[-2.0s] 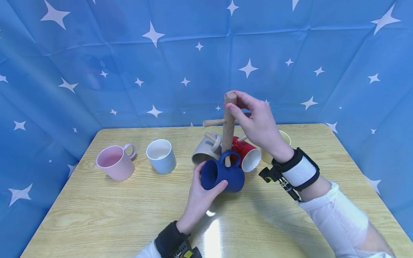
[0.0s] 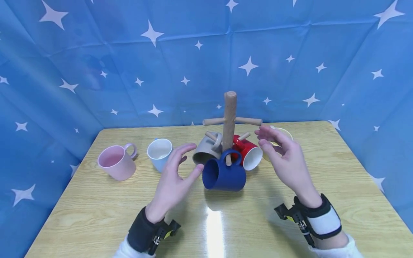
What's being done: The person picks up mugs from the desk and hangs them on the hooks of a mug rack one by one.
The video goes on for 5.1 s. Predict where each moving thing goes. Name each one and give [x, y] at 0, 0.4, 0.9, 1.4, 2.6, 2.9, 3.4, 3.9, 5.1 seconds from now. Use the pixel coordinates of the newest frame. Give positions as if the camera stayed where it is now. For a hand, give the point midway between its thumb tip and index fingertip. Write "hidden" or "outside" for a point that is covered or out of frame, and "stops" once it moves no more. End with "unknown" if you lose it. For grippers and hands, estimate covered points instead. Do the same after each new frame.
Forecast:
light blue mug: [160, 154] [160, 154] [160, 154] [160, 154] [170, 161] [170, 162] [172, 165] [175, 166] [172, 163]
left hand: [198, 155] [171, 145] [159, 142] [157, 143] [160, 147] [156, 146] [158, 151] [161, 160] [153, 157]
right hand: [258, 135] [254, 143] [252, 147] [248, 152] [239, 159] stops

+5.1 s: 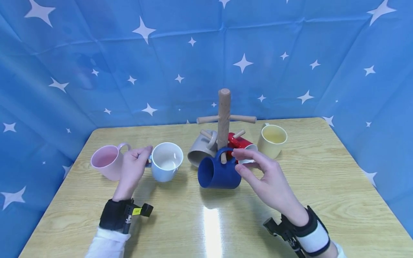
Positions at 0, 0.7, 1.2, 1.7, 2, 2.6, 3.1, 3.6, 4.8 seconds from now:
light blue mug: [166, 162] [179, 164] [212, 162] [220, 166] [221, 165] [224, 166] [228, 167] [232, 165] [259, 157]
left hand: [147, 156] [159, 155] [190, 153] [196, 157] [198, 156] [202, 157] [207, 158] [209, 158] [188, 129]
right hand: [234, 159] [223, 160] [219, 163] [218, 165] [216, 166] [216, 167] [219, 167] [223, 165] [252, 151]

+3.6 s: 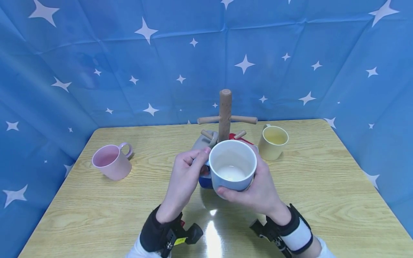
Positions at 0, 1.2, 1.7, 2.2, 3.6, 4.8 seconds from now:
light blue mug: [232, 166] [260, 158] hidden hidden [272, 141] [261, 138]
left hand: [210, 158] [189, 129] [203, 103] [227, 90] [231, 93] [231, 94]
right hand: [224, 165] [253, 152] unknown

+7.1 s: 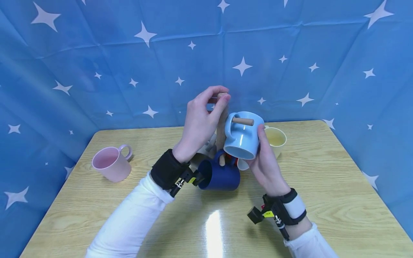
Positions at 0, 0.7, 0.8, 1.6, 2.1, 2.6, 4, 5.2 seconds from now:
left hand: [228, 96] [228, 95] [228, 95] [228, 96] [228, 95] [225, 95] [187, 143] [188, 153]
right hand: [256, 122] [255, 124] [255, 123] [255, 124] [255, 124] [256, 124] [264, 126] [266, 127]

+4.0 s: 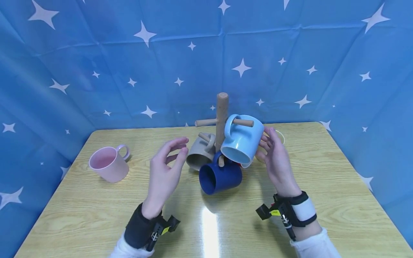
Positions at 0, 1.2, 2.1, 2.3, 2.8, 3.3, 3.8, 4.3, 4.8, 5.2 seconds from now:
pale yellow mug: [280, 137] [280, 137] [265, 150] [267, 150] [272, 154] [270, 157] [269, 160] [268, 162] [268, 165] [277, 163]
left hand: [186, 143] [188, 154] [190, 154] [190, 154] [190, 154] [190, 154] [192, 155] [195, 158] stops
right hand: [263, 127] [265, 128] [261, 130] [267, 133] [281, 136] [286, 146] [287, 154] [289, 162] [292, 160] [304, 157]

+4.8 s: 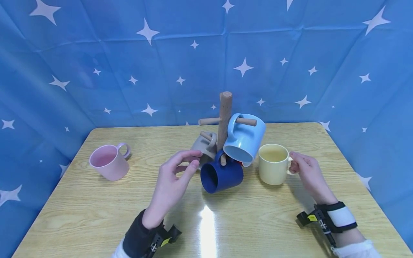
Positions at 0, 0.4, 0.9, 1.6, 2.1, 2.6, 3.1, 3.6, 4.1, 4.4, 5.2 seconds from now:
pale yellow mug: [274, 164] [284, 162] [289, 164] [253, 165] [231, 162] [222, 166] [217, 167] [215, 167] [209, 165] [202, 162] [195, 158]
left hand: [200, 158] [198, 157] [199, 154] [214, 151] [217, 149] [222, 155] [220, 154] [219, 155] [212, 151] [204, 147] [196, 141]
right hand: [292, 160] [305, 156] [314, 154] [284, 155] [261, 151] [252, 157] [246, 159] [246, 160] [240, 153] [249, 139] [238, 108]

